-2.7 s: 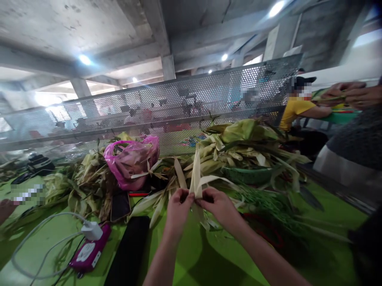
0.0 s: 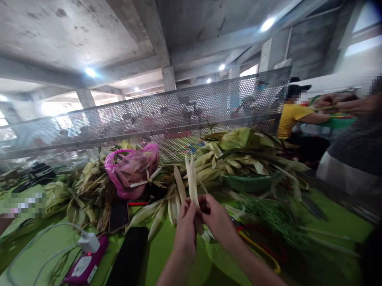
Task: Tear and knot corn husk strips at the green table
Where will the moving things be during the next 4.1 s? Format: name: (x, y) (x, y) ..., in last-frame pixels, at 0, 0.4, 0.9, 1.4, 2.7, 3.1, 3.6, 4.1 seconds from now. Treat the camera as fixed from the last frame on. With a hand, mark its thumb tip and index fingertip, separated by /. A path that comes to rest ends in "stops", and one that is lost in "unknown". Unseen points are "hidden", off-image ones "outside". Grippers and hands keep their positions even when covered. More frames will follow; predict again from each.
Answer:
pale corn husk strips: (193, 187) (173, 192) (167, 193) (174, 185) (206, 194) (179, 199) (176, 198) (196, 206)
left hand: (194, 202)/(196, 200) (182, 197)/(179, 195) (175, 195)/(178, 195) (181, 196)/(185, 202) (203, 202)/(204, 212) (183, 195)/(183, 204) (180, 195)/(181, 203) (199, 204)/(203, 212)
right hand: (195, 208)/(195, 204) (190, 208)/(193, 210) (182, 229)/(182, 226) (189, 220)/(193, 218) (219, 191)/(219, 187) (235, 189)/(233, 188) (210, 210)/(207, 209) (211, 198)/(212, 196)

